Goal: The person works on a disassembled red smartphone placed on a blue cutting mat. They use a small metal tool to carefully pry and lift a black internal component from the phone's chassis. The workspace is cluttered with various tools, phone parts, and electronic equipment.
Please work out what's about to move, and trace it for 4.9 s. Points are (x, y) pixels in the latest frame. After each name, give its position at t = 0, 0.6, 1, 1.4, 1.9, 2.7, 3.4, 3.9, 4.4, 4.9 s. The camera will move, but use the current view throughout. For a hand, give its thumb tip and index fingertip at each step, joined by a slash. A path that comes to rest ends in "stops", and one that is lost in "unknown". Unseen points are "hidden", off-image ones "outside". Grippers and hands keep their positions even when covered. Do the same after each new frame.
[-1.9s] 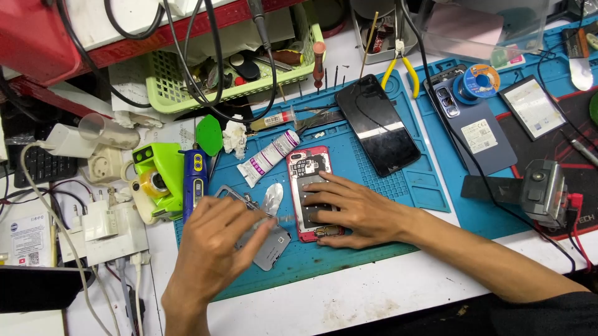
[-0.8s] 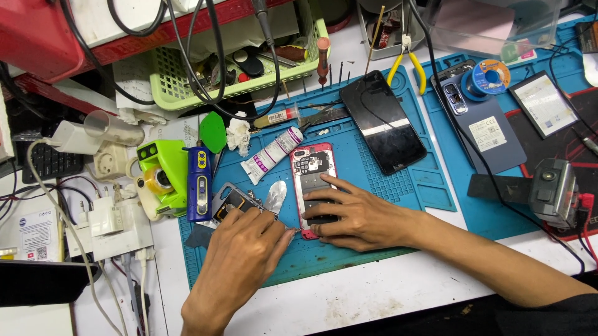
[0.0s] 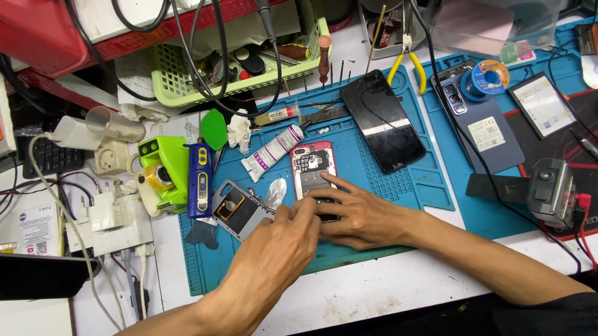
small silver metal screwdriver: hidden hidden hidden hidden (304, 198) (298, 203) (295, 203) (292, 206) (310, 234) (305, 229)
left hand: (293, 230)/(298, 220) (297, 219)/(288, 226) (301, 219)/(292, 216) (288, 224)/(300, 219) (270, 235)/(303, 205) (299, 210)/(291, 202) (292, 208)/(286, 200) (291, 210)/(289, 198) (310, 236)/(297, 238) (279, 240)/(288, 240)
right hand: (322, 239)/(314, 232) (324, 238)/(315, 235) (325, 238)/(314, 235) (324, 237)/(316, 234) (322, 244)/(310, 221) (327, 196)/(321, 191) (329, 199)/(325, 191) (325, 206)/(322, 198) (321, 242)/(309, 209) (321, 242)/(311, 217)

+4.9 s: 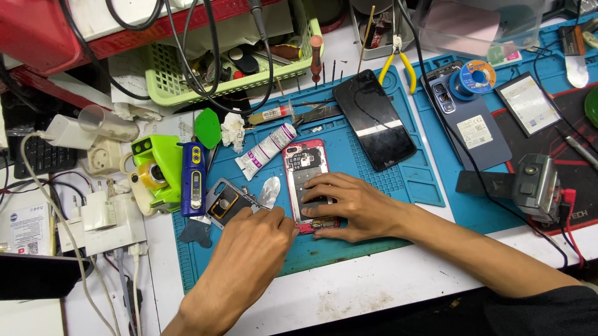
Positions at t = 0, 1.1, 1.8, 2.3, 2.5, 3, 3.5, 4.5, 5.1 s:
small silver metal screwdriver: (298, 227) hidden hidden (294, 196) (292, 195) (292, 194) (290, 193) (290, 193) (288, 202)
left hand: (273, 237)/(281, 238) (299, 238)/(308, 228) (297, 226)/(301, 230) (292, 196)/(294, 192) (292, 196)/(291, 194) (290, 197)/(291, 193) (285, 196)/(284, 194) (285, 196)/(286, 194) (288, 205)/(286, 198)
right hand: (314, 238)/(304, 214) (315, 233)/(306, 211) (315, 231)/(316, 215) (315, 200)/(310, 194) (318, 193)/(311, 189) (318, 190)/(314, 191) (322, 186)/(316, 186) (323, 185)/(319, 188) (318, 201)/(317, 198)

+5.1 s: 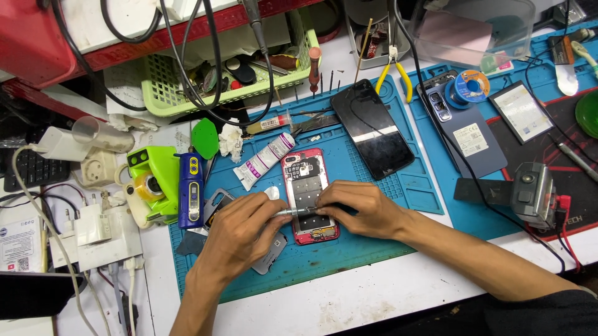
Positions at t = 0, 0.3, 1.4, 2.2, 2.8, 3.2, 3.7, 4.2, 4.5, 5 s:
small silver metal screwdriver: (289, 213) (287, 222) (299, 231) hidden hidden hidden hidden hidden (306, 214) (301, 213)
left hand: (289, 216)/(287, 210) (293, 226)/(285, 221) (268, 239)/(279, 246) (320, 247)/(292, 236) (291, 256)/(311, 236) (294, 248)/(308, 237) (289, 246)/(304, 239) (286, 246)/(302, 232) (269, 237)/(291, 219) (257, 243)/(289, 214)
right hand: (319, 212)/(318, 209) (313, 226)/(317, 219) (313, 243)/(317, 231) (315, 243)/(320, 230) (317, 236)/(324, 229) (316, 239)/(324, 230) (314, 240)/(320, 229) (313, 242)/(321, 229) (316, 220)/(316, 210) (318, 216)/(314, 207)

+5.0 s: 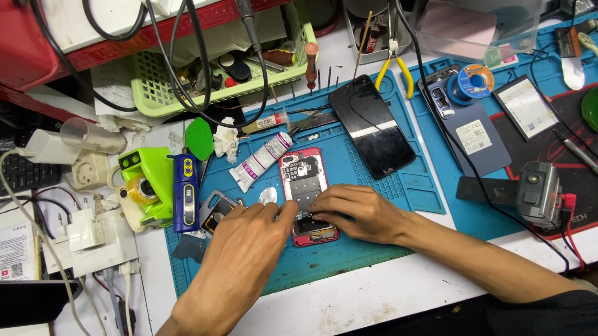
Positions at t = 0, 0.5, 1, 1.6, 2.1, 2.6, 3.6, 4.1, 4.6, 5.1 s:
left hand: (254, 247)/(287, 217) (259, 239)/(276, 222) (268, 238)/(279, 216) (265, 244)/(280, 247) (273, 248)/(287, 242) (301, 250)/(306, 230) (289, 249)/(306, 239) (289, 250)/(309, 240) (291, 242)/(303, 241) (266, 254)/(297, 226)
right hand: (317, 218)/(313, 209) (320, 213)/(317, 205) (321, 212)/(319, 202) (321, 224)/(306, 211) (319, 224)/(309, 217) (319, 224)/(313, 218) (319, 223)/(311, 218) (319, 225)/(310, 216) (319, 223)/(312, 217) (315, 232)/(309, 219)

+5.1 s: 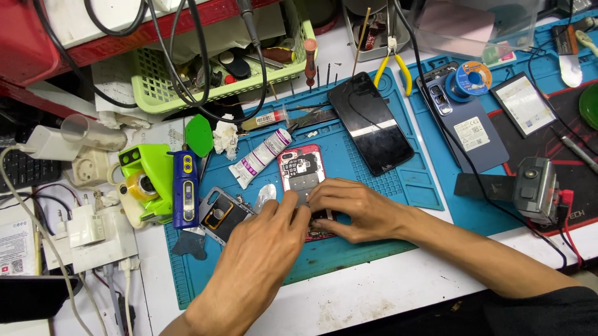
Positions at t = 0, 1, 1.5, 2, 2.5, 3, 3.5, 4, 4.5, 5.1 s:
left hand: (265, 250)/(296, 221) (269, 238)/(290, 219) (290, 221)/(278, 226) (271, 224)/(284, 209) (267, 227)/(281, 210) (261, 222)/(284, 209) (266, 221)/(282, 206) (267, 220)/(285, 205) (254, 224)/(285, 210) (264, 229)/(284, 210)
right hand: (313, 228)/(307, 214) (316, 213)/(315, 208) (315, 217)/(316, 208) (319, 208)/(316, 205) (321, 207)/(318, 206) (322, 206)/(319, 207) (321, 205)/(318, 205) (321, 206)/(318, 204) (321, 205)/(318, 204) (318, 205)/(313, 197)

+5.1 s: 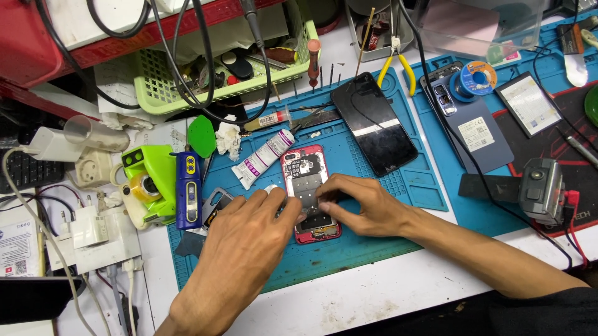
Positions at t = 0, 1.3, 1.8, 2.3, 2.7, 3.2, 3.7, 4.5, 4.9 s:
left hand: (267, 230)/(287, 211) (291, 243)/(313, 219) (333, 244)/(308, 230) (316, 232)/(312, 229) (300, 224)/(300, 225) (320, 229)/(307, 232) (308, 232)/(321, 231) (312, 225)/(302, 220) (295, 227)/(304, 223)

